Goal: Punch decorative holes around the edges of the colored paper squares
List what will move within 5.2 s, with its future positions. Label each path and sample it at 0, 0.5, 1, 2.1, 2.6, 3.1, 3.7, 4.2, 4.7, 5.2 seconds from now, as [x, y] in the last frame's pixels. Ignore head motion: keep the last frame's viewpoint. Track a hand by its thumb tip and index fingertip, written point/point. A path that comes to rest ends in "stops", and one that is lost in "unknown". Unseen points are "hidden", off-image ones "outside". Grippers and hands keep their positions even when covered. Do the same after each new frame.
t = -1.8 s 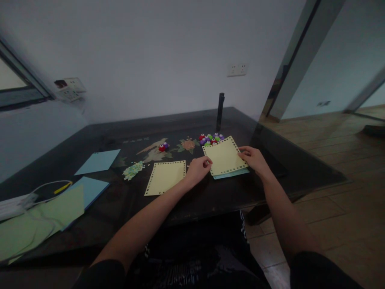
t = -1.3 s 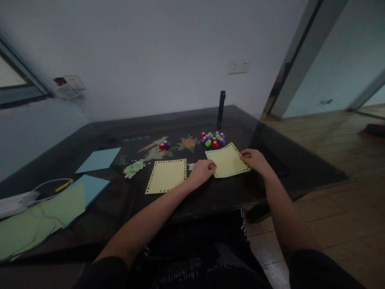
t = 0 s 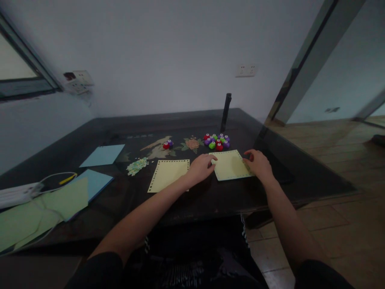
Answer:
yellow punched paper square: [170, 174] [170, 174] [170, 174] [169, 172] [166, 161] [169, 157] [201, 135] stops
purple craft punch: [170, 144] [170, 144] [170, 144] [170, 144] hidden hidden hidden [170, 141] [180, 149] [189, 159]
left hand: [213, 165]/[216, 161] [164, 164]/[165, 157] [168, 172]/[166, 160] unknown
right hand: [244, 159]/[245, 155] [193, 160]/[191, 156] [183, 168]/[186, 160] [186, 156]/[185, 155] [179, 164]/[179, 165] [182, 168]/[180, 164] [204, 150]/[204, 144] stops

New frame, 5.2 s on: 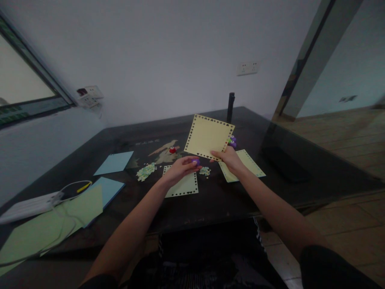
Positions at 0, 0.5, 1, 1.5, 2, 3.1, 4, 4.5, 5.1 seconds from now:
purple craft punch: [196, 162] [196, 163] [198, 163] [195, 159] [195, 158] [192, 156] stops
left hand: [197, 163]/[199, 159] [199, 166]/[199, 161] [199, 164]/[201, 160] [198, 162]/[198, 159] [198, 161]/[198, 157] [193, 156]/[193, 158] stops

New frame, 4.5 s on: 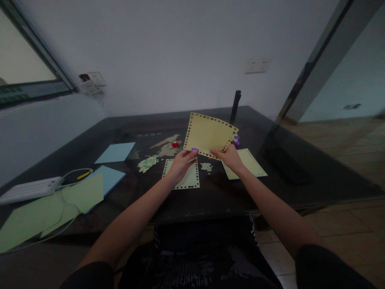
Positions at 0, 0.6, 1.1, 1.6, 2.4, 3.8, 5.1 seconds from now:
left hand: [196, 152]/[196, 151] [197, 152]/[196, 151] [196, 151]/[196, 151] [197, 151]/[196, 151] [196, 151]/[196, 151] [196, 151]/[197, 151] [203, 156]/[202, 153]
right hand: [210, 151]/[209, 145] [210, 151]/[209, 145] [210, 151]/[209, 145] [210, 152]/[209, 145] [210, 152]/[209, 144] [210, 152]/[209, 144] [215, 147]/[216, 140]

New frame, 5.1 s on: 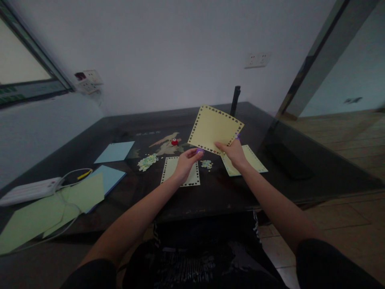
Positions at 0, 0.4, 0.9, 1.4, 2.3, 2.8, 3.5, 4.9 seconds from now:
yellow punched paper square: [215, 130] [216, 130] [216, 130] [215, 130] [215, 129] [215, 129] [216, 128] [250, 145]
purple craft punch: [200, 151] [206, 159] [206, 158] [201, 157] [201, 156] [202, 156] [201, 156] [210, 138]
left hand: [203, 153]/[202, 150] [211, 163]/[209, 156] [204, 154]/[210, 155] [204, 151]/[211, 156] [207, 155]/[206, 161] [206, 154]/[206, 159] [206, 157]/[207, 158] [212, 144]/[211, 139]
right hand: [215, 144]/[216, 137] [215, 143]/[217, 136] [215, 143]/[217, 136] [215, 143]/[217, 136] [216, 143]/[217, 135] [216, 143]/[217, 135] [217, 142]/[217, 135] [261, 152]/[257, 149]

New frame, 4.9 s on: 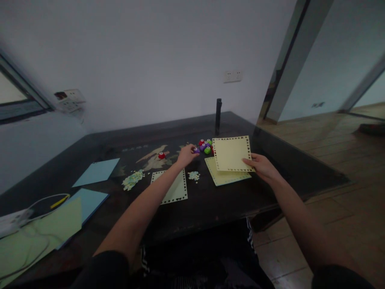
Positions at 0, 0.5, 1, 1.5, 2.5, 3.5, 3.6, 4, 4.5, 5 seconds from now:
yellow punched paper square: [232, 153] [235, 151] [231, 156] [227, 160] [226, 168] stops
pale green punched paper square: [174, 188] [174, 188] [174, 188] [174, 188] [174, 188] [174, 188] [174, 188] [163, 186] [157, 159] [162, 150]
left hand: [198, 155]/[197, 150] [199, 151]/[197, 146] [214, 161]/[214, 165] [212, 167]/[210, 158] [213, 174]/[215, 173] [160, 176]/[160, 170] [161, 177]/[159, 171] [160, 175]/[159, 173] [156, 162]/[158, 161] [165, 170]/[166, 177]
right hand: [242, 160]/[240, 157] [245, 158]/[242, 154] [241, 160]/[239, 157] [241, 160]/[240, 156] [240, 166]/[238, 162] [181, 173]/[182, 168] [180, 175]/[181, 166] [180, 175]/[181, 167] [177, 162]/[178, 161] [185, 151]/[186, 157]

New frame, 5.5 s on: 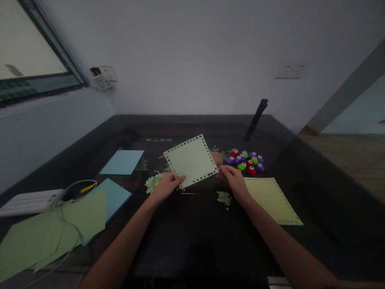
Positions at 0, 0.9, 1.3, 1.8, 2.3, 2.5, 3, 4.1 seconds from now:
pale green punched paper square: [191, 161] [174, 154] [201, 165] [214, 170] [218, 171] [219, 167] [222, 167] [230, 169]
red craft punch: hidden hidden [229, 179] [237, 190] [234, 190] stops
left hand: [187, 177]/[186, 182] [177, 168]/[177, 169] [200, 179]/[199, 176] [217, 183]/[215, 182] [221, 186]/[218, 182] [220, 185]/[218, 184] [221, 185]/[219, 185] [225, 191]/[223, 190]
right hand: [221, 167]/[218, 173] [187, 161]/[189, 157] [222, 183]/[223, 173] [235, 193]/[236, 180] [233, 196]/[230, 181] [233, 193]/[232, 183] [232, 195]/[230, 186] [230, 197]/[230, 187]

